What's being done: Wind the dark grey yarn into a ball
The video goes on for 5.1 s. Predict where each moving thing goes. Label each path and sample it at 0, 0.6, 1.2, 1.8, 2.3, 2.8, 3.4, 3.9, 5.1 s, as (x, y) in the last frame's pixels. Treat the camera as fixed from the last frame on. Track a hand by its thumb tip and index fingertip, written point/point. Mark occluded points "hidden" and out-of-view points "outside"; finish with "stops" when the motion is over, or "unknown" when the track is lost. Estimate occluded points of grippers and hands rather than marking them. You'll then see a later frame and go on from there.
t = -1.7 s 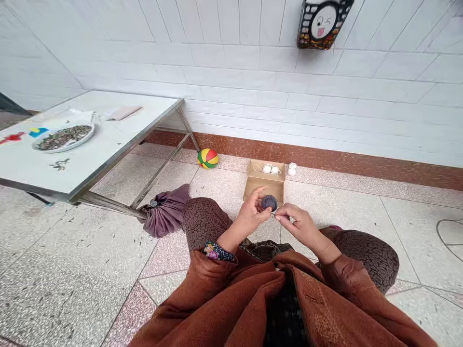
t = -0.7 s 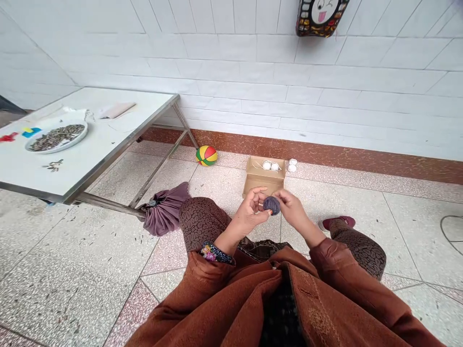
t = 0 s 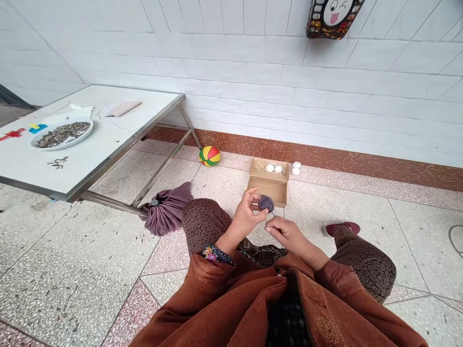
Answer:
large dark grey yarn ball: (265, 204) (264, 201) (267, 200) (265, 202) (268, 205) (274, 211) (263, 201) (268, 203) (263, 204)
left hand: (268, 211)/(261, 189) (266, 206)/(258, 187) (268, 203)/(262, 188) (266, 209)/(259, 187) (270, 213)/(265, 190) (277, 220)/(273, 193) (271, 207)/(266, 195) (271, 205)/(269, 193) (266, 209)/(260, 194)
right hand: (268, 226)/(268, 231) (265, 225)/(264, 229) (266, 220)/(265, 226) (265, 216)/(265, 221) (271, 202)/(269, 207) (275, 197)/(274, 203) (272, 218)/(272, 221) (275, 219)/(273, 222) (273, 226)/(270, 230)

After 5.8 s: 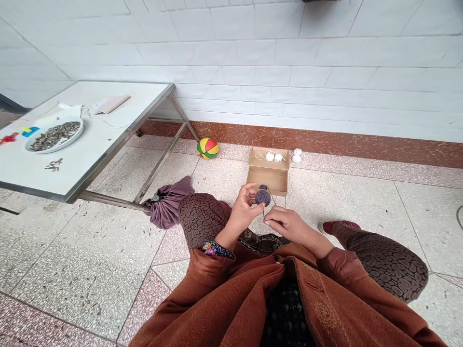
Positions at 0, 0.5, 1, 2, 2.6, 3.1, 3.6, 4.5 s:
large dark grey yarn ball: (263, 198) (266, 200) (272, 206) (260, 198) (259, 195) (272, 208) (263, 202) (268, 204)
left hand: (267, 205)/(258, 185) (268, 208)/(259, 184) (273, 216)/(268, 188) (262, 204)/(252, 182) (259, 203)/(250, 181) (272, 218)/(269, 188) (267, 213)/(271, 194) (269, 206)/(272, 192)
right hand: (266, 222)/(265, 227) (271, 200)/(270, 206) (272, 192)/(271, 196) (264, 223)/(265, 227) (266, 218)/(266, 222) (270, 191)/(269, 196) (268, 208)/(265, 210) (273, 205)/(271, 207)

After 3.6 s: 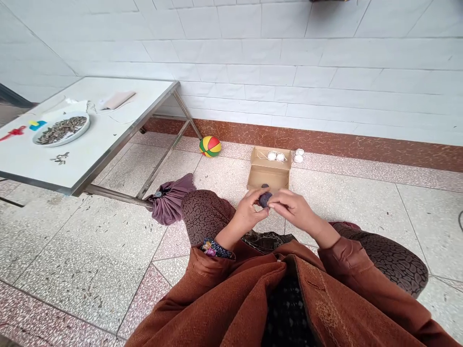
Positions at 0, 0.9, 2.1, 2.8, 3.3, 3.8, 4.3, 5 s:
large dark grey yarn ball: (265, 200) (269, 201) (266, 201) (267, 205) (261, 200) (261, 198) (273, 208) (271, 206)
left hand: (269, 210)/(272, 191) (270, 203)/(274, 190) (268, 210)/(265, 186) (270, 214)/(265, 188) (264, 206)/(254, 186) (263, 204)/(254, 184) (273, 216)/(271, 193) (272, 215)/(271, 191)
right hand: (270, 205)/(267, 207) (274, 202)/(272, 205) (273, 204)/(270, 208) (271, 202)/(269, 205) (264, 224)/(264, 229) (265, 211)/(265, 217) (272, 193)/(270, 198) (271, 193)/(269, 197)

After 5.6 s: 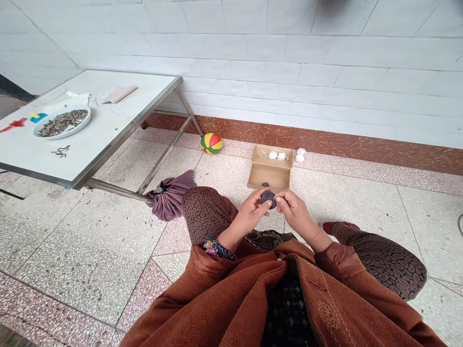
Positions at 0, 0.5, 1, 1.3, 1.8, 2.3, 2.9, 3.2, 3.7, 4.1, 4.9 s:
large dark grey yarn ball: (268, 200) (260, 192) (272, 202) (277, 208) (270, 199) (269, 204) (264, 198) (272, 207) (267, 204) (258, 196) (267, 204)
left hand: (272, 203)/(272, 190) (258, 190)/(262, 185) (273, 206)/(276, 190) (277, 210)/(278, 190) (269, 203)/(275, 189) (273, 211)/(268, 187) (267, 203)/(263, 192) (271, 210)/(271, 190) (270, 213)/(265, 187) (260, 198)/(254, 184) (271, 212)/(264, 188)
right hand: (276, 197)/(275, 202) (282, 206)/(278, 210) (279, 199)/(274, 201) (276, 195)/(272, 199) (275, 197)/(275, 200) (272, 201)/(270, 203) (268, 213)/(266, 217) (273, 192)/(272, 198) (273, 202)/(270, 206) (264, 222)/(265, 227) (274, 200)/(271, 204)

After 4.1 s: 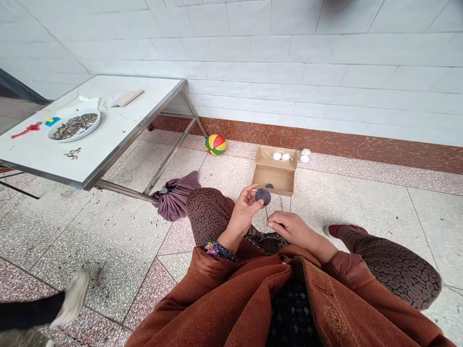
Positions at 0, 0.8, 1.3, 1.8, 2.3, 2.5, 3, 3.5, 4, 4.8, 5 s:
large dark grey yarn ball: (263, 198) (271, 206) (265, 198) (266, 200) (270, 202) (266, 202) (272, 204) (268, 204) (266, 200) (268, 203) (275, 210)
left hand: (264, 200)/(258, 185) (275, 214)/(268, 189) (268, 202)/(259, 185) (270, 205)/(267, 192) (272, 209)/(273, 193) (269, 206)/(269, 194) (270, 205)/(275, 197) (271, 209)/(272, 196) (265, 202)/(266, 196) (271, 207)/(269, 198) (277, 216)/(278, 196)
right hand: (268, 224)/(269, 230) (278, 202)/(276, 206) (269, 213)/(268, 216) (272, 218)/(272, 224) (274, 210)/(273, 214) (275, 223)/(272, 227) (279, 208)/(274, 211) (285, 203)/(280, 205) (271, 220)/(270, 224) (274, 224)/(273, 229) (280, 200)/(277, 204)

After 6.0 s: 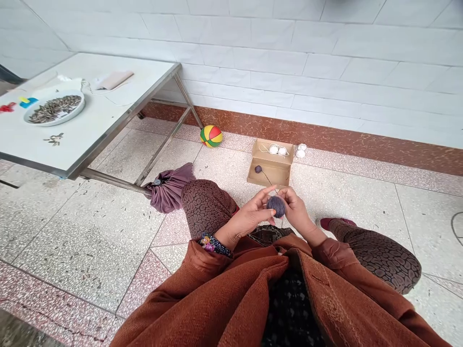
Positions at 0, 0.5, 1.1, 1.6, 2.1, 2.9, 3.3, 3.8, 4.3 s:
large dark grey yarn ball: (276, 206) (266, 199) (277, 207) (257, 193) (263, 182) (260, 163) (270, 167) (264, 155) (264, 158)
left hand: (278, 212)/(279, 188) (273, 203)/(272, 190) (275, 209)/(279, 189) (261, 197)/(258, 184) (265, 187)/(263, 168) (264, 164)/(259, 151) (272, 172)/(269, 151) (269, 162)/(263, 143) (265, 160)/(262, 147)
right hand: (277, 198)/(279, 199) (271, 220)/(269, 223) (279, 195)/(278, 199) (265, 221)/(263, 225) (269, 187)/(268, 193) (263, 183)/(264, 189) (274, 151)/(272, 156) (271, 158)/(268, 164) (266, 171)/(265, 175)

